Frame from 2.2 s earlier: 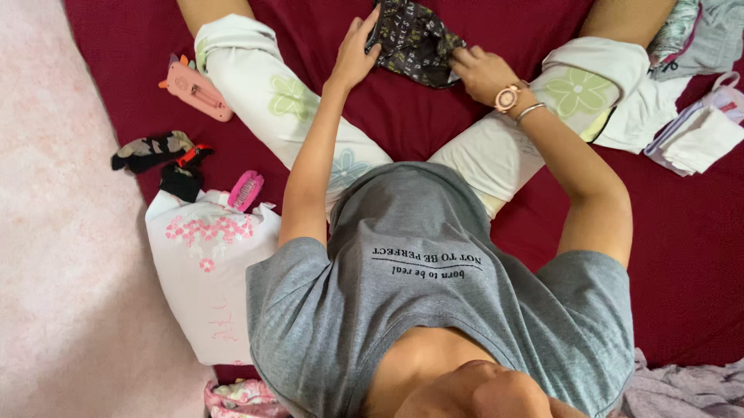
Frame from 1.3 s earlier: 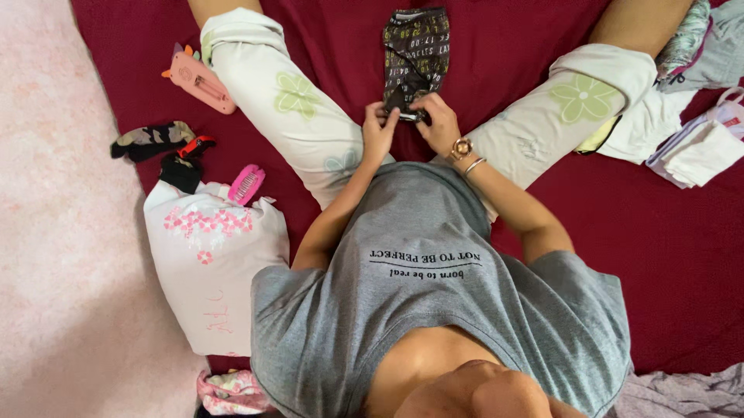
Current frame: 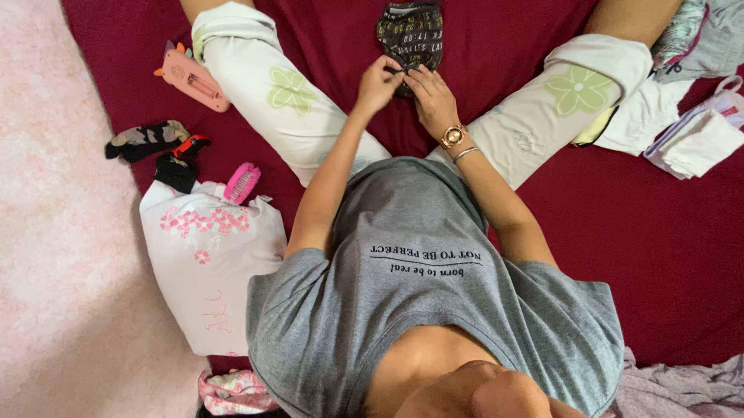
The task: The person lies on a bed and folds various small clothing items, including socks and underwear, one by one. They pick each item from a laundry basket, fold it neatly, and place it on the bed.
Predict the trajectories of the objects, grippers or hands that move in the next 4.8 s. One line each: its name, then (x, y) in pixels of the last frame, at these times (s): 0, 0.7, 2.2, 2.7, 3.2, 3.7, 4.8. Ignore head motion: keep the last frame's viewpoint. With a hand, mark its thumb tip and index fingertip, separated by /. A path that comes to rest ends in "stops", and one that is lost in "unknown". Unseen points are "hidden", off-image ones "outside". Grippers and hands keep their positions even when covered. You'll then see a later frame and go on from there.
black printed underwear: (412, 42) (413, 38) (411, 58) (411, 58) (412, 58) (407, 50) (402, 45)
left hand: (403, 73)/(396, 68) (395, 26)/(395, 4) (394, 52)/(394, 48) (395, 46)/(397, 43) (398, 45)/(399, 44) (399, 41)/(402, 36) (389, 45)/(403, 31)
right hand: (418, 93)/(406, 75) (415, 80)/(408, 65) (417, 75)/(412, 67) (416, 77)/(411, 69) (410, 80)/(408, 70) (410, 66)/(409, 56) (404, 47)/(412, 30)

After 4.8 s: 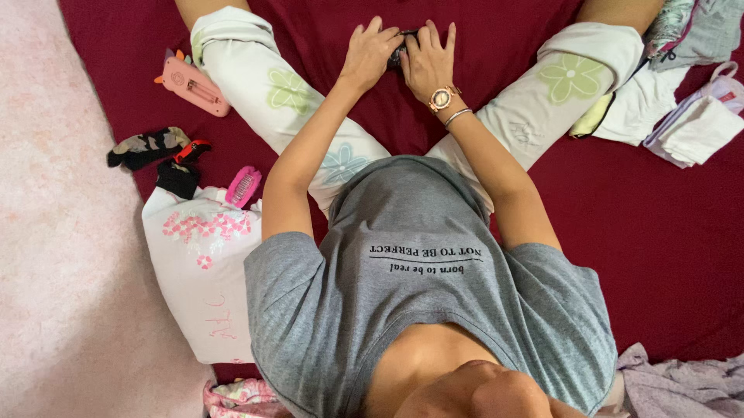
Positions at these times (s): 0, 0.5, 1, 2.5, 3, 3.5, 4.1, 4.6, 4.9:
black printed underwear: (399, 50) (401, 48) (403, 49) (685, 72) (670, 73) stops
left hand: (386, 50)/(400, 35) (389, 51)/(396, 40) (397, 53)/(398, 38) (401, 26)/(409, 3) outside outside outside outside outside
right hand: (401, 51)/(408, 35) (401, 55)/(411, 36) (401, 51)/(409, 22) (658, 74)/(696, 71) unknown

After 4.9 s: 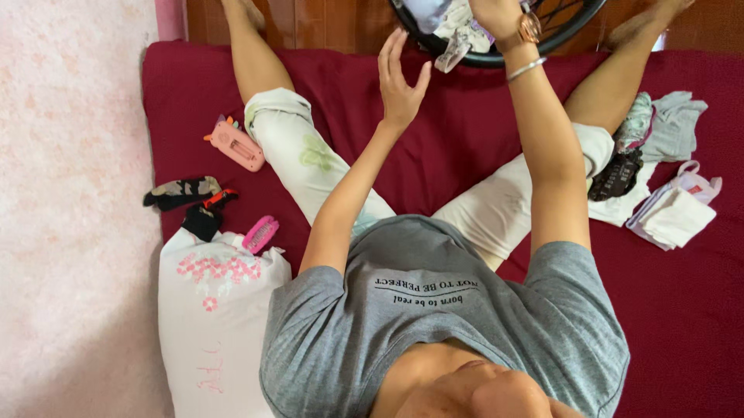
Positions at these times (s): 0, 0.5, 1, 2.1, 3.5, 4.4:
light blue underwear: (430, 57) (421, 109) (419, 138) (436, 153) (499, 140) (401, 172)
left hand: (427, 64)/(401, 34) (413, 117)/(418, 97) (408, 125)/(402, 121) (392, 140)/(395, 127) (429, 101)/(438, 96) (388, 130)/(384, 108)

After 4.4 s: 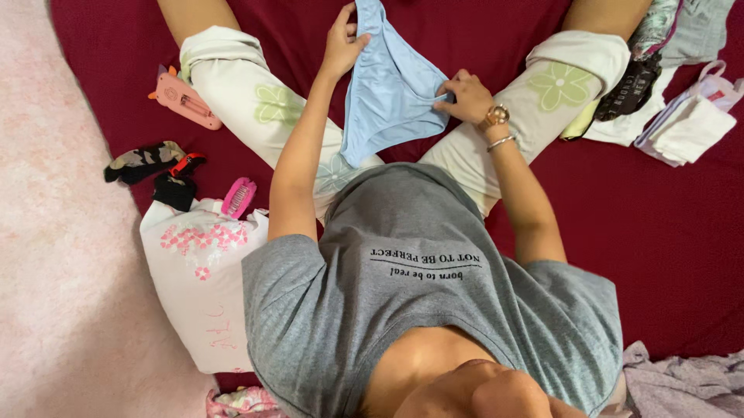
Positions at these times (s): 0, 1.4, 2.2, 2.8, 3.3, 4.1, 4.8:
light blue underwear: (389, 91) (417, 51) (416, 48) (414, 39) (423, 40) (424, 50) (401, 52)
left hand: (369, 36)/(360, 5) (371, 106)/(386, 66) (368, 79)/(366, 75) (367, 59)/(357, 55) (380, 54)/(378, 35) (379, 46)/(372, 47) (362, 43)/(355, 28)
right hand: (435, 108)/(441, 95) (415, 105)/(398, 80) (412, 70)/(413, 76) (406, 54)/(414, 58) outside (391, 84)/(377, 77) (454, 59)/(448, 51)

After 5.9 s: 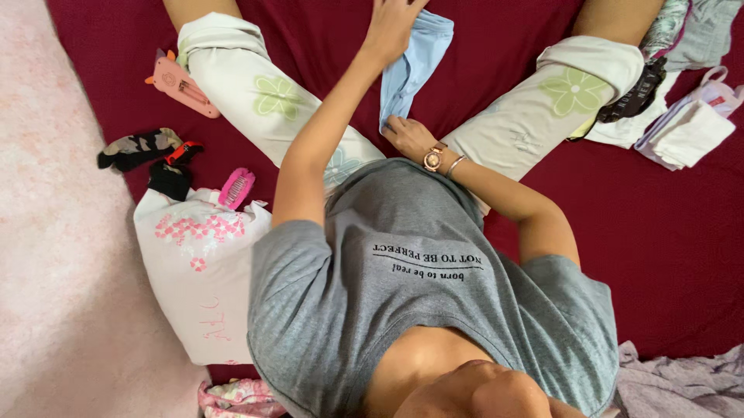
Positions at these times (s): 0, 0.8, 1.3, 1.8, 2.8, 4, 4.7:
light blue underwear: (414, 60) (410, 59) (411, 61) (414, 59) (412, 53) (413, 30) (414, 21)
right hand: (392, 137)/(383, 130) (401, 106)/(400, 100) (396, 121)/(392, 96) (401, 105)/(403, 88) (404, 90)/(403, 74) (413, 72)/(406, 54) (427, 28)/(425, 8)

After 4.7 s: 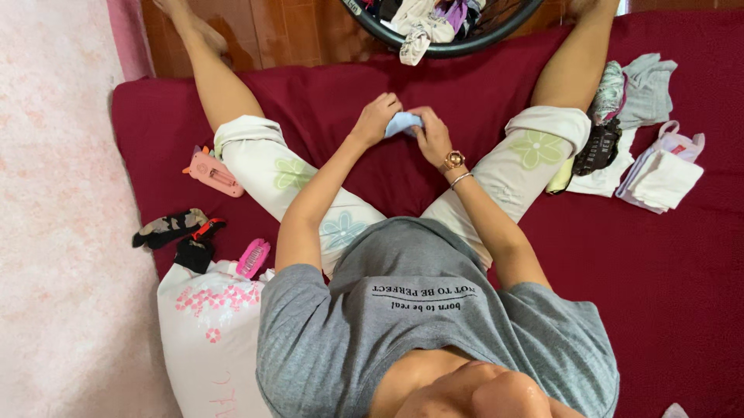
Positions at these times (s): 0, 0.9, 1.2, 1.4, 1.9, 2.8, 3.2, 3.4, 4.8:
light blue underwear: (402, 123) (394, 139) (394, 140) (393, 139) (390, 132) (389, 127) (387, 127) (386, 127) (397, 132)
left hand: (397, 119)/(399, 113) (380, 133)/(383, 126) (378, 131)/(383, 126) (380, 132)/(386, 125) (381, 130)/(388, 123) (376, 124)/(386, 118) (373, 126)/(376, 122) (373, 126)/(379, 116) (380, 135)/(384, 124)
right hand: (413, 126)/(410, 113) (403, 152)/(396, 146) (404, 153)/(394, 149) (402, 153)/(393, 148) (399, 139)/(397, 126) (396, 121)/(401, 120) (397, 117)/(404, 118) (396, 118)/(402, 116) (392, 139)/(385, 114)

